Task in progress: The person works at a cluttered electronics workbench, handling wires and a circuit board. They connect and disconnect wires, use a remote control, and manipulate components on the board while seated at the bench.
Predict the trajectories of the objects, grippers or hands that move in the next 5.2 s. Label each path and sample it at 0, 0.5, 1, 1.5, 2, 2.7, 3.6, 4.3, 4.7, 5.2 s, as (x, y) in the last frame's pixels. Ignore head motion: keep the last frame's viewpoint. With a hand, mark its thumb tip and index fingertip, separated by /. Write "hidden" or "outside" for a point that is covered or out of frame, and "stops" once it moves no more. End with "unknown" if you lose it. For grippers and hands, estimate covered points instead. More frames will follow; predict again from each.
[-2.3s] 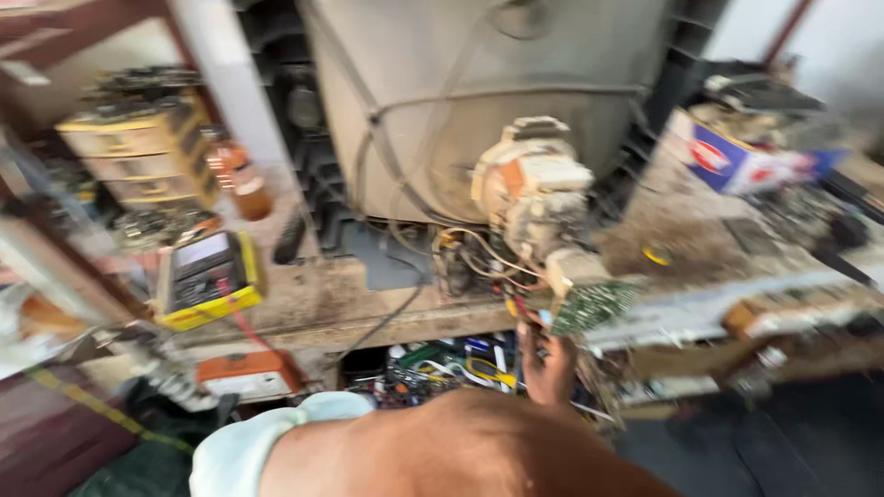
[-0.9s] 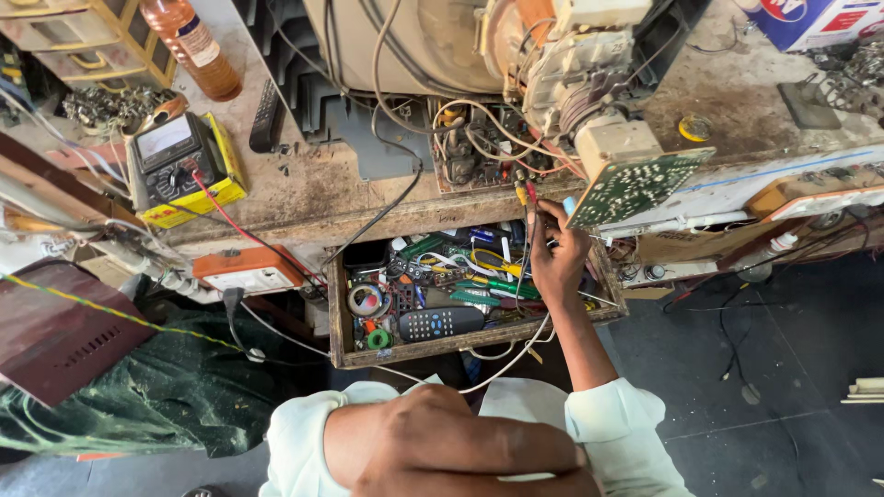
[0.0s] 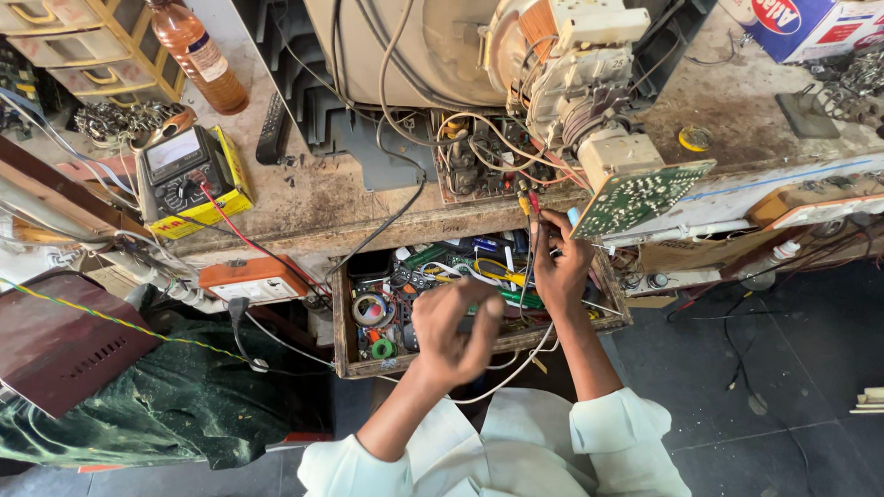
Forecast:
AV cable with red and yellow plugs: (530, 204) (530, 205) (532, 209) (532, 207) (534, 205) (536, 202) (536, 201) (537, 203) (550, 211) (550, 213)
left hand: (496, 295)/(491, 300) (517, 243)/(513, 231) (521, 223)/(529, 198) (525, 221)/(521, 206) (534, 226)/(530, 227) (534, 231)/(531, 221) stops
right hand: (538, 224)/(541, 213) (538, 224)/(543, 206) (537, 222)/(541, 201) (541, 227)/(541, 200) (553, 225)/(542, 202) (543, 203)/(547, 187) (547, 206)/(544, 184) (551, 212)/(546, 186) (563, 209)/(562, 199) (536, 202)/(546, 190)

